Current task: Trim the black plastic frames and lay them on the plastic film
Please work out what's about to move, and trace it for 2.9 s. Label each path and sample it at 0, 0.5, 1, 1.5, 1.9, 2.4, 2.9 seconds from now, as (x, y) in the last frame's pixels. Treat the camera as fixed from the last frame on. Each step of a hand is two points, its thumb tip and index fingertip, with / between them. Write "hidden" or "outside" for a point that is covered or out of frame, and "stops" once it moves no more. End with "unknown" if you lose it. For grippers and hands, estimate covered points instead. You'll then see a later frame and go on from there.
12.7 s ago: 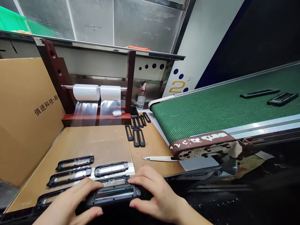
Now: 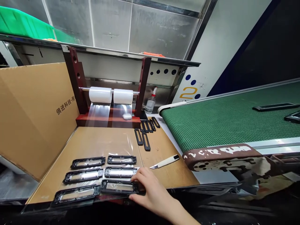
black plastic frame: (120, 187) outside (117, 209) (116, 212) (124, 176) (122, 149) (121, 149)
right hand: (134, 197)/(133, 182) outside/(119, 199) (134, 223)/(129, 195) (134, 193)/(132, 216) (134, 180)/(132, 167) (129, 152)/(127, 144) (127, 153)/(126, 145)

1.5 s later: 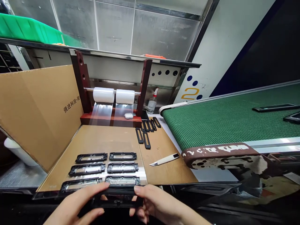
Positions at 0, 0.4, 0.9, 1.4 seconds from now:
black plastic frame: (117, 199) (125, 169) (124, 146) (122, 146)
left hand: (102, 207)/(109, 182) (110, 171)/(112, 155) (115, 130)/(116, 135) unknown
right hand: (134, 183)/(132, 205) (134, 174)/(133, 162) (130, 150)/(128, 142) (128, 150)/(127, 143)

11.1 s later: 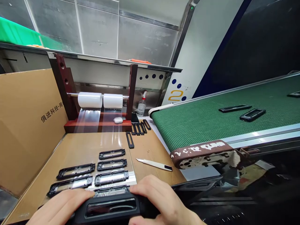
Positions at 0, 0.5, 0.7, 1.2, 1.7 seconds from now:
black plastic frame: (112, 208) (118, 164) (120, 155) (113, 144) (115, 143)
right hand: outside/(132, 193) outside (128, 170)/(127, 161) (122, 147)/(119, 140) (122, 147)/(121, 139)

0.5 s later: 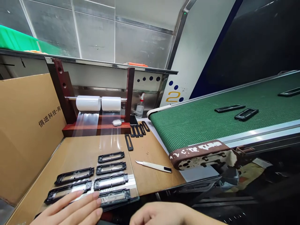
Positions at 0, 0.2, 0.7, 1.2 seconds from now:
black plastic frame: (117, 167) (118, 158) (112, 146) (114, 146)
right hand: outside (127, 173)/(126, 163) (121, 149)/(118, 142) (121, 150)/(120, 142)

